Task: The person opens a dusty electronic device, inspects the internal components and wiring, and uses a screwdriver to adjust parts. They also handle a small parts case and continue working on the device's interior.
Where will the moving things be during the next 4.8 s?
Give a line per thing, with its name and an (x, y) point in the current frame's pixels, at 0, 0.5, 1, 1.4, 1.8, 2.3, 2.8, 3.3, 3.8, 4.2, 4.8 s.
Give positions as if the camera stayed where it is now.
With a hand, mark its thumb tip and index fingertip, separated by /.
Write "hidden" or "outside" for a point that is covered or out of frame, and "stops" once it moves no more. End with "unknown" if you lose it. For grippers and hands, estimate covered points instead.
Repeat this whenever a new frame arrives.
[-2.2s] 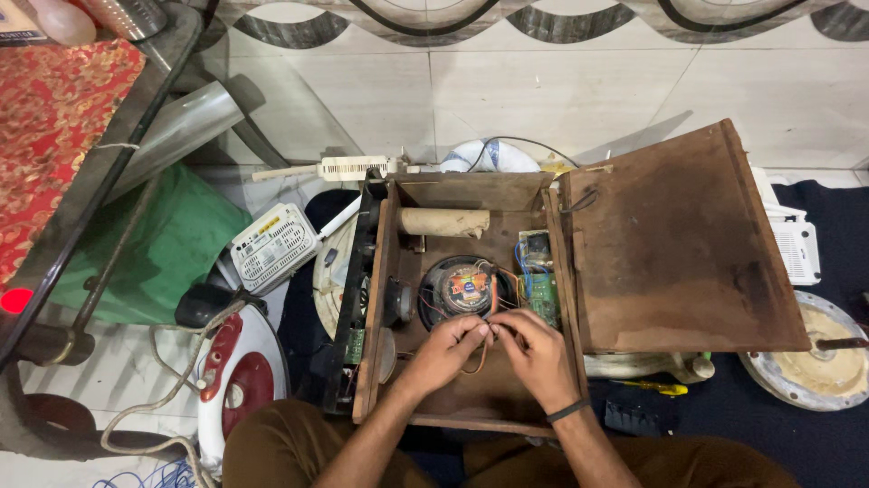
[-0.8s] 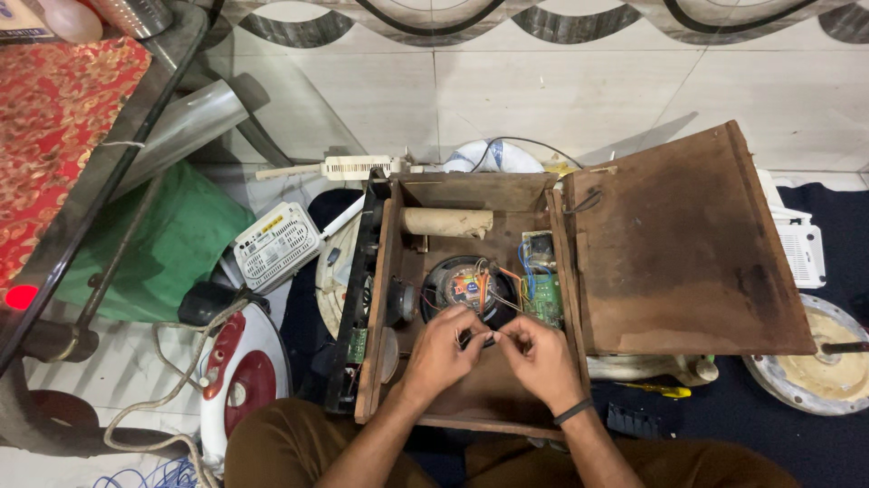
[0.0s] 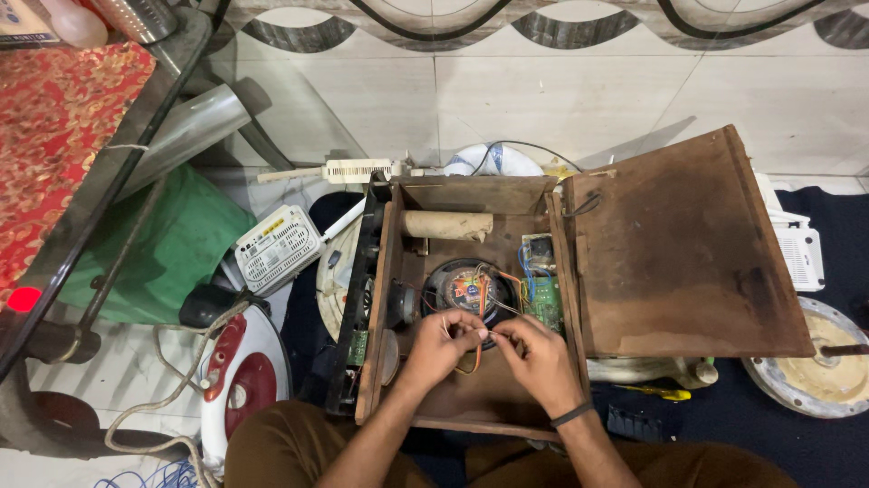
orange and yellow wire bundle: (482, 329) (482, 329) (478, 326) (482, 326) (482, 322) (483, 324) (490, 323) (507, 325) (489, 330) (513, 340) (513, 340)
wooden panel with circuit board: (562, 301) (562, 301) (562, 301) (562, 301) (562, 301) (562, 301) (562, 301) (562, 301) (562, 301) (562, 301) (561, 319)
left hand: (485, 333)/(485, 329) (490, 337)/(490, 335) (485, 331)/(483, 329) (476, 320)/(481, 315) (482, 324)/(483, 324) (483, 326)/(485, 325) (488, 329)/(490, 325) (500, 347)/(507, 330) (483, 330)/(485, 322) (514, 397)/(489, 325) (500, 444)/(480, 424)
right hand: (495, 336)/(498, 328) (501, 340)/(499, 342) (499, 336)/(500, 329) (502, 333)/(499, 337) (506, 333)/(497, 332) (497, 335)/(500, 329) (502, 331)/(505, 325) (512, 326)/(516, 324) (499, 337)/(494, 333) (527, 315)/(528, 297) (562, 306)/(563, 295)

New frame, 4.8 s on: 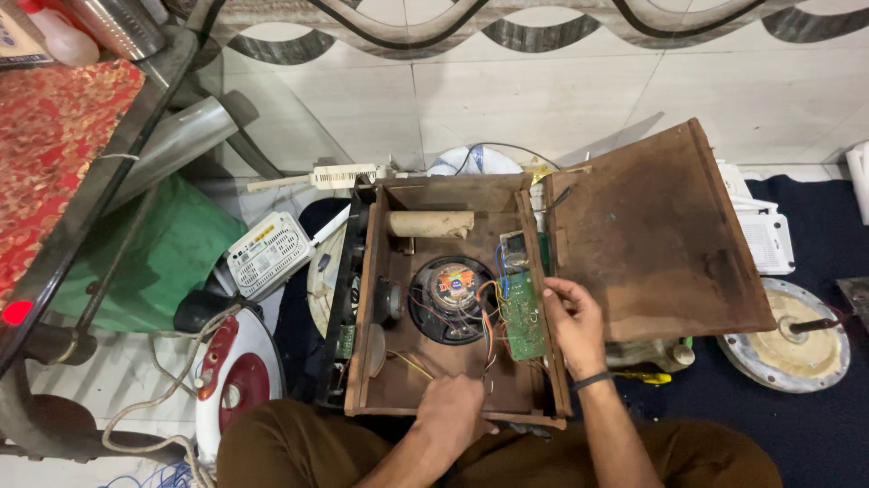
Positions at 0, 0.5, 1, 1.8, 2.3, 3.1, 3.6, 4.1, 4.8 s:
wooden speaker cabinet with black grille: (455, 294) (457, 295) (457, 298) (449, 295) (442, 293) (443, 293) (436, 290) (417, 277) (431, 200)
wooden panel with circuit board: (539, 305) (542, 306) (545, 307) (590, 303) (595, 300) (590, 301) (581, 301) stops
black front control panel: (344, 298) (344, 298) (344, 298) (344, 298) (344, 298) (344, 298) (344, 298) (344, 298) (262, 211)
left hand: (491, 431)/(471, 413) (496, 432)/(475, 420) (481, 437)/(500, 423) (453, 431)/(475, 417) (436, 425)/(459, 412) (433, 420)/(453, 405) (433, 401)/(453, 378) (405, 312)/(401, 282) (366, 278)/(304, 243)
right hand: (545, 295)/(546, 285) (541, 299)/(544, 297) (540, 314)/(542, 314) (605, 300)/(600, 303) (616, 299)/(614, 296) (599, 288)/(606, 273) (499, 416)/(483, 372) (510, 314)/(505, 317) (533, 125)/(520, 139)

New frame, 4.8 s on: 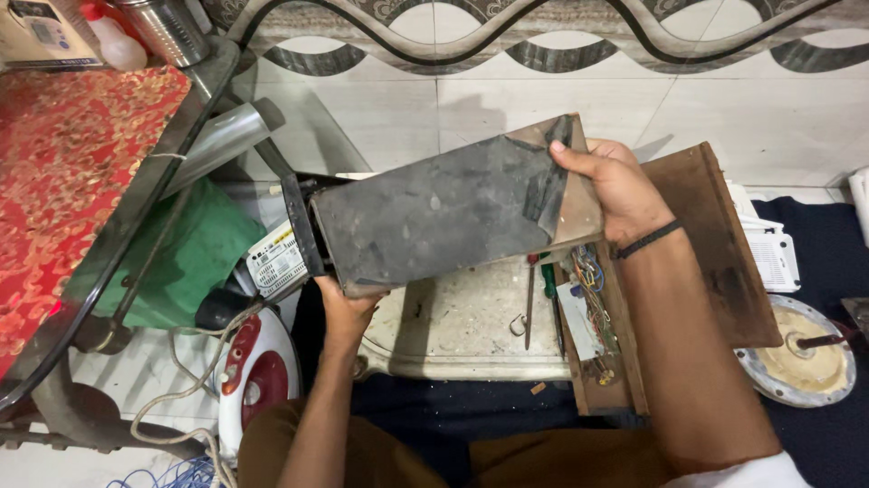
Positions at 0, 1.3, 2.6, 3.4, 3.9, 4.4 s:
wooden speaker cabinet with black grille: (455, 210) (476, 135) (473, 198) (470, 289) (469, 289) (463, 287)
black front control panel: (296, 217) (328, 125) (323, 143) (377, 279) (375, 279) (362, 274)
left hand: (389, 282)/(330, 248) (391, 178)/(343, 150) (370, 207)/(316, 168) (401, 228)/(361, 208) (386, 219)/(364, 210) (370, 218)/(349, 214)
right hand: (557, 144)/(543, 156) (619, 144)/(631, 132) (590, 206)/(567, 227) (547, 229)/(547, 251) (542, 225)/(539, 249) (536, 221)/(534, 248)

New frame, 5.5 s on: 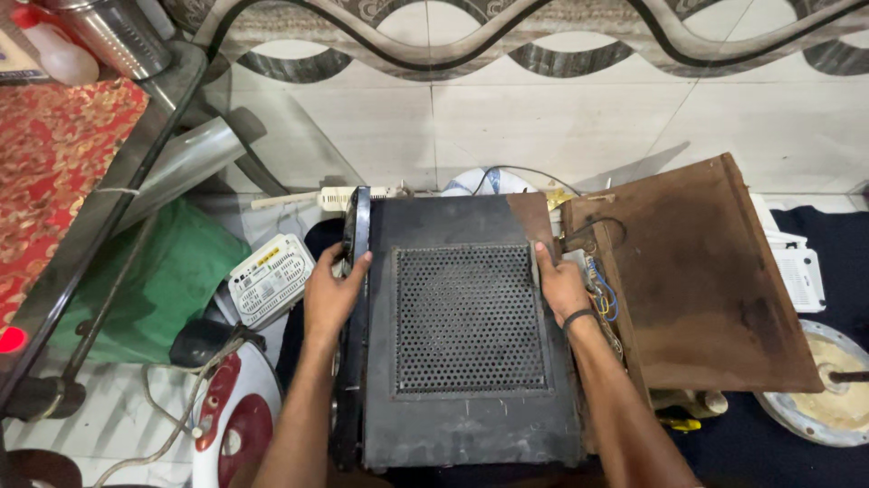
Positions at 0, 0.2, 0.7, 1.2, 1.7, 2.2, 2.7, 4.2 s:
wooden speaker cabinet with black grille: (470, 325) (464, 327) (471, 331) (468, 333) (472, 332) (490, 327) (489, 326) (496, 329)
black front control panel: (352, 325) (341, 325) (351, 327) (347, 328) (354, 325) (375, 313) (372, 312) (360, 322)
left hand: (367, 257)/(343, 247) (349, 255)/(340, 254) (358, 254)/(348, 252) (361, 267)/(351, 262) (373, 294)/(375, 286) (402, 279)/(396, 274) (395, 284)/(375, 280) (673, 392)/(669, 341)
right hand: (538, 244)/(544, 280) (530, 241)/(532, 273) (544, 248)/(535, 268) (544, 272)/(541, 273) (551, 319)/(533, 319) (574, 321)/(554, 316) (570, 319)/(552, 316) (663, 356)/(658, 344)

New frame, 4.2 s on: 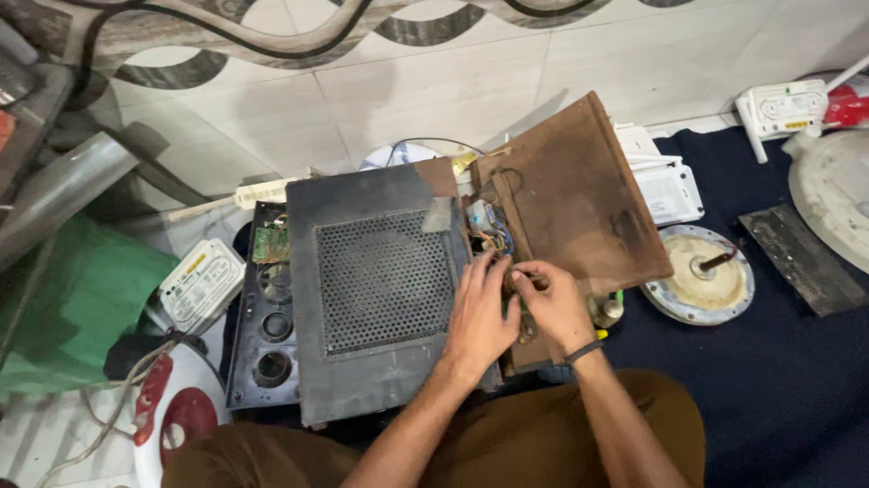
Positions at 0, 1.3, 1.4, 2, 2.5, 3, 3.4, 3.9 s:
green-handled screwdriver: hidden (614, 299) (614, 299) (607, 295) (634, 288) (639, 281) (633, 281) hidden
left hand: (514, 300)/(504, 257) (553, 350)/(539, 308) (554, 353)/(543, 310) (604, 325)/(604, 309) (618, 307)/(624, 273) (635, 288)/(616, 273) (630, 288)/(620, 272) (644, 278)/(632, 297)
right hand: (516, 275)/(516, 268) (563, 334)/(563, 334) (556, 331)/(550, 328) (593, 322)/(588, 315) (617, 295)/(622, 284) (618, 293)/(616, 288) (616, 290)/(614, 277) (620, 277)/(621, 276)

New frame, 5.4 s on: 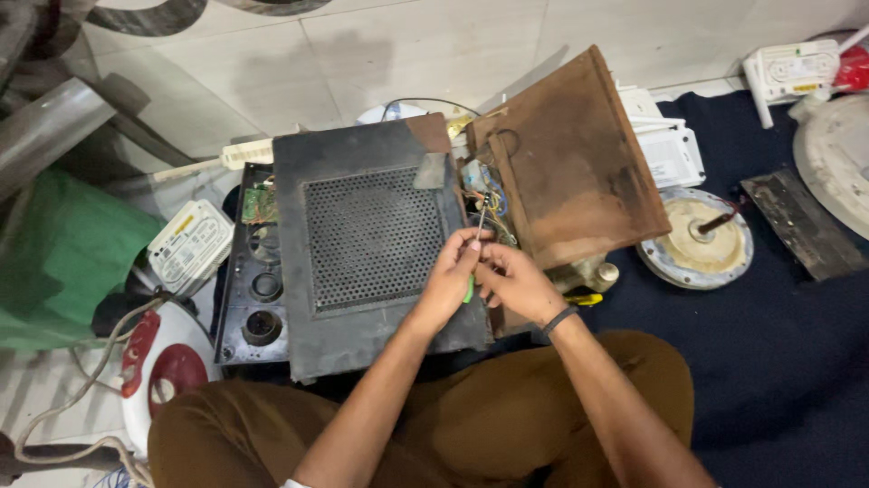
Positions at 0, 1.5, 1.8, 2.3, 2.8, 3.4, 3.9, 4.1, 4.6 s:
black front control panel: (254, 266) (224, 256) (249, 253) (236, 252) (228, 236) (221, 235) (207, 262) (201, 257) (201, 257)
green-handled screwdriver: (474, 258) (224, 215) (183, 202) (161, 186) (166, 185) (173, 185) (189, 184) (217, 178) (344, 212)
small translucent parts case: hidden hidden hidden (231, 230) (231, 230) (227, 233) (187, 207) (209, 199) (330, 224)
left hand: (477, 244)/(488, 236) (253, 227)/(254, 210) (239, 238)/(233, 219) (224, 238)/(235, 233) (279, 253)/(251, 240) (251, 257)/(240, 245) (220, 218)/(177, 228) (244, 219)/(197, 214) (349, 259)/(312, 226)
right hand: (474, 269)/(467, 266) (282, 240)/(289, 244) (249, 224)/(261, 227) (227, 209)/(239, 197) (242, 217)/(244, 199) (242, 216)/(245, 198) (242, 218)/(251, 204) (267, 217)/(279, 206) (375, 239)/(380, 241)

